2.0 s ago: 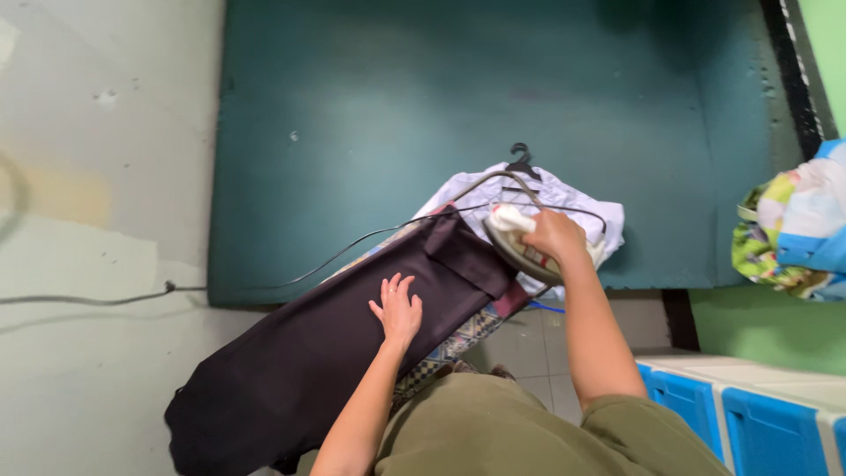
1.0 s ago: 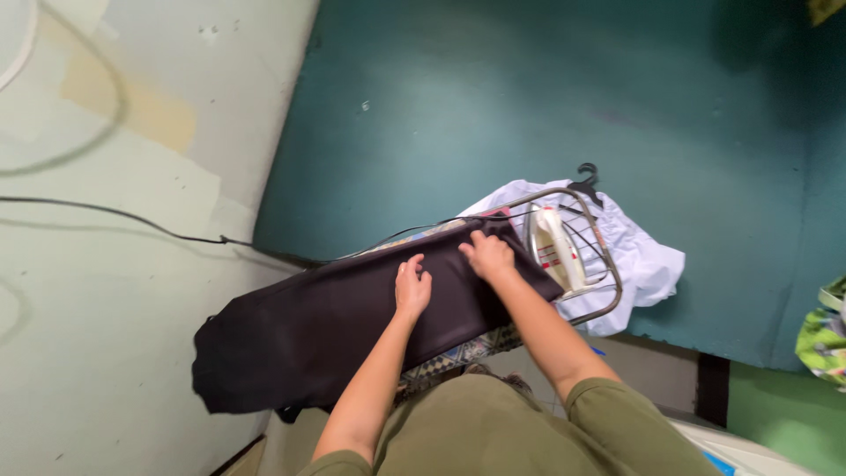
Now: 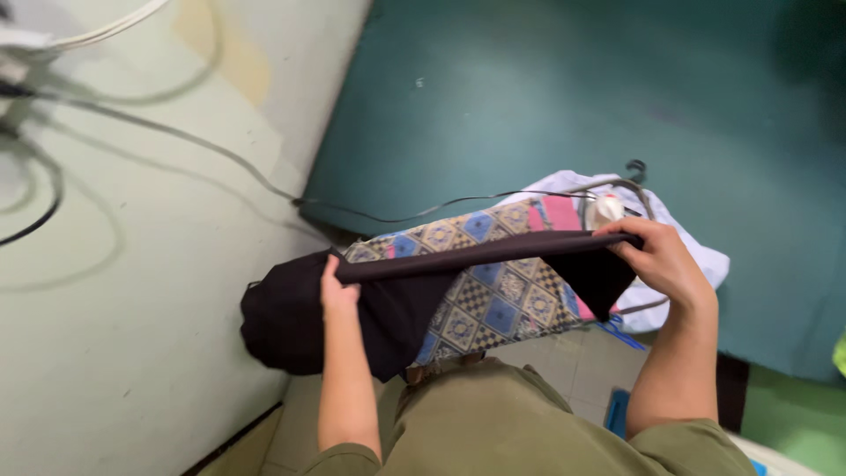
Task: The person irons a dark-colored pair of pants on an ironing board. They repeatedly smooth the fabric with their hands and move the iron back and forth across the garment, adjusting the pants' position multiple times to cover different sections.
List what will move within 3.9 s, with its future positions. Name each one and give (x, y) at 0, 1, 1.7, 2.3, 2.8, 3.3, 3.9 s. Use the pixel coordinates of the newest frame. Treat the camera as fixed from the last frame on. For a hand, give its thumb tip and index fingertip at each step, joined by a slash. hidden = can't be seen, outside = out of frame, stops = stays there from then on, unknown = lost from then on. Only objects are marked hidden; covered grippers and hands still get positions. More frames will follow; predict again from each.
dark pants: (390, 291) (364, 296) (363, 299) (280, 283) (333, 258) (343, 280) (371, 290)
left hand: (336, 254)/(342, 251) (309, 332)/(310, 320) (319, 295)/(296, 289) (182, 286)/(183, 256) (250, 273)/(263, 255) (289, 347)/(301, 325) (322, 360)/(334, 377)
right hand: (617, 248)/(603, 237) (502, 268)/(482, 243) (358, 354)/(330, 355) (352, 259)/(346, 253) (437, 211)/(426, 206) (493, 179)/(477, 174) (481, 300)/(475, 283)

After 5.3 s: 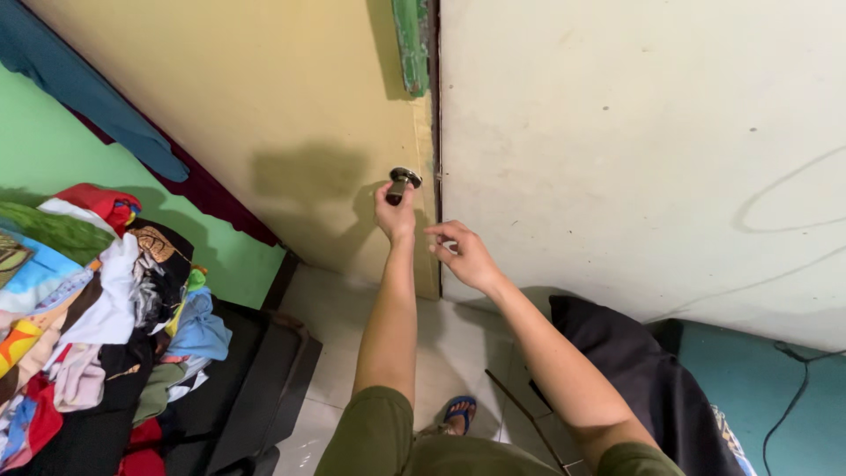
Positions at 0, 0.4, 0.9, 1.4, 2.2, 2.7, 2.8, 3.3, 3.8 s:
dark pants: (641, 383) (641, 383) (641, 383) (664, 440) (674, 472) outside outside outside outside
yellow door with metal knob: (291, 119) (265, 110) (355, 304) (355, 304) (355, 304) hidden hidden hidden hidden
left hand: (409, 185)/(392, 184) (403, 273)/(385, 267) (534, 354)/(530, 365) (546, 362)/(531, 374) (522, 378)/(504, 350) outside outside outside (641, 454)/(641, 451)
right hand: (434, 251)/(427, 235) (426, 257)/(417, 242) (564, 345)/(566, 335) outside outside outside outside outside outside

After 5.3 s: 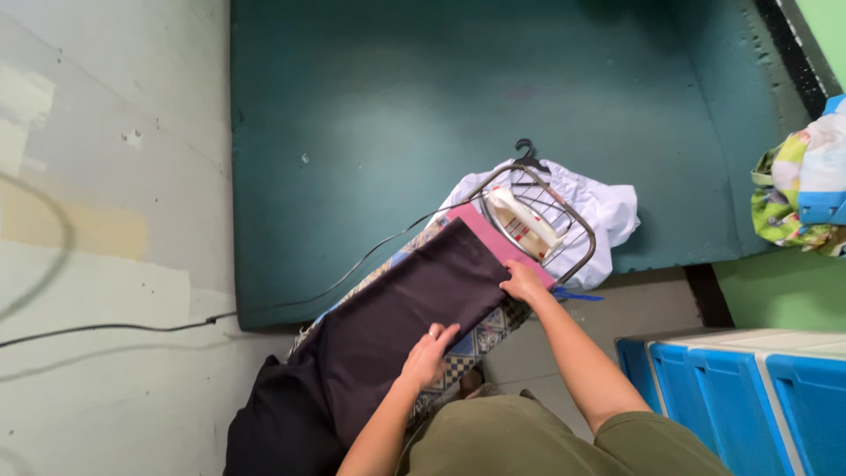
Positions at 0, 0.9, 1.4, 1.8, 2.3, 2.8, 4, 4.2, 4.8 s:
dark pants: (364, 346) (347, 358) stops
white clothes iron: (521, 223) (484, 277) (427, 309) (427, 306) (440, 280) (438, 275) (446, 307) (437, 314) (440, 293)
left hand: (440, 363)/(458, 326) (415, 351)/(391, 318) (365, 364)/(365, 334) (365, 370)/(361, 334) (362, 376)/(359, 337) (363, 374)/(360, 334) (356, 380)/(355, 336) stops
right hand: (497, 283)/(501, 261) (477, 265)/(477, 259) (421, 286)/(425, 290) (429, 285)/(433, 284) (442, 251)/(442, 263) (436, 249)/(436, 257) (457, 270)/(454, 282) (447, 279)/(447, 289) (444, 262)/(448, 271)

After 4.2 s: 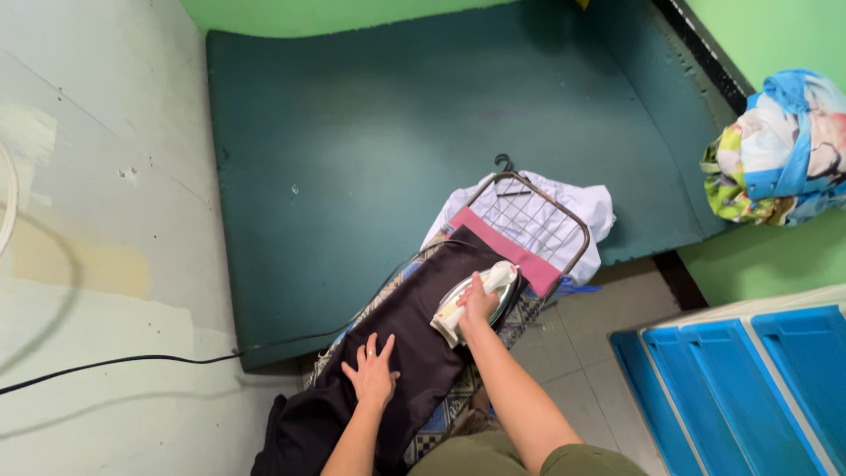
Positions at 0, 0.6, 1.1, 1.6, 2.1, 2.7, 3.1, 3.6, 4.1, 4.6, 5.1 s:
white clothes iron: (475, 301) (475, 281) (463, 274) (444, 299) (463, 300) (482, 297) (482, 287) (475, 254) (471, 268) (494, 286) (478, 275)
left hand: (396, 379)/(390, 336) (395, 374)/(387, 335) (399, 376)/(387, 337) (402, 374)/(385, 335) (405, 381)/(383, 337) (403, 383)/(385, 337) (398, 386)/(397, 336) (391, 390)/(396, 337) (400, 386)/(407, 332) (405, 382)/(405, 332) (394, 399)/(371, 370)
right hand: (474, 271)/(475, 281) (470, 255)/(474, 263) (454, 253)/(459, 258) (434, 282)/(438, 287) (458, 276)/(459, 282) (483, 268)/(483, 276) (477, 261)/(480, 267) (464, 229)/(468, 237) (461, 244)/(464, 251) (479, 283)/(488, 285) (469, 268)/(463, 258)

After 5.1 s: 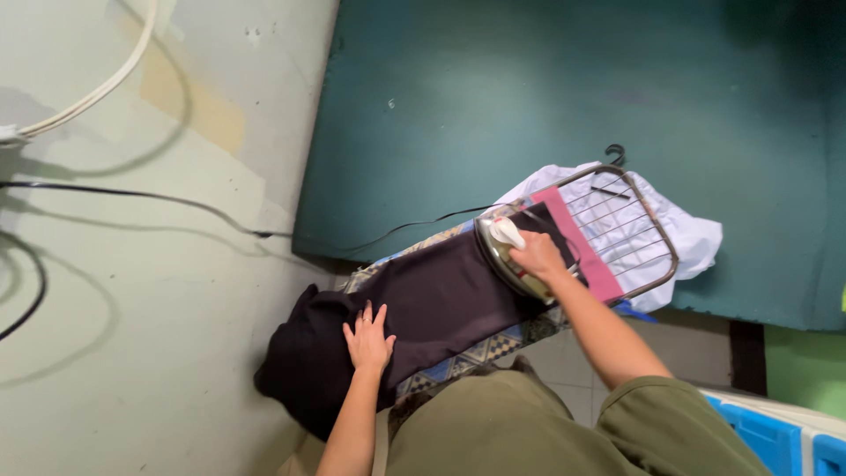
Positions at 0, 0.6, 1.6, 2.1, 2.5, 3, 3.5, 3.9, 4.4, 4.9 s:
white clothes iron: (518, 259) (511, 263) (506, 260) (453, 275) (416, 297) (505, 280) (474, 275) (421, 284) (461, 277) (452, 281)
left hand: (392, 339)/(382, 305) (353, 279)/(348, 283) (395, 337)/(380, 296) (380, 336)/(373, 306) (351, 318)/(346, 301) (417, 339)/(400, 294) (402, 341)/(385, 299) (365, 335)/(365, 316) (358, 322)/(321, 305) (342, 345)/(330, 318)
right hand: (512, 249)/(510, 237) (506, 261)/(499, 248) (508, 262)/(501, 252) (453, 276)/(445, 269) (413, 300)/(410, 296) (504, 278)/(497, 265) (471, 276)/(465, 266) (418, 283)/(412, 272) (460, 272)/(453, 261) (451, 281)/(443, 270)

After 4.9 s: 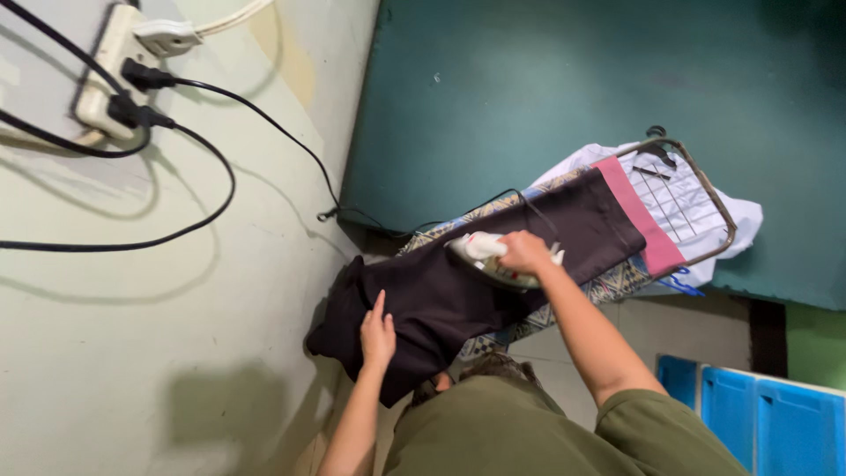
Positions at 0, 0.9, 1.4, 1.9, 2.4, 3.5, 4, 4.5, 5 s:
dark pants: (449, 288) (462, 277) stops
white clothes iron: (504, 259) (533, 245) (548, 235) (508, 258) (556, 243) (562, 228) (534, 238) (531, 242) (622, 227)
left hand: (389, 316)/(380, 288) (451, 304)/(438, 277) (450, 308)/(437, 278) (442, 308)/(428, 280) (427, 305)/(417, 274) (477, 303)/(456, 264) (453, 293)/(437, 265) (481, 306)/(469, 278) (490, 312)/(482, 275)
right hand: (503, 259)/(494, 248) (530, 240)/(521, 231) (545, 232)/(535, 220) (500, 254)/(494, 248) (549, 242)/(543, 232) (557, 229)/(556, 222) (526, 242)/(523, 233) (526, 245)/(529, 235) (627, 228)/(626, 223)

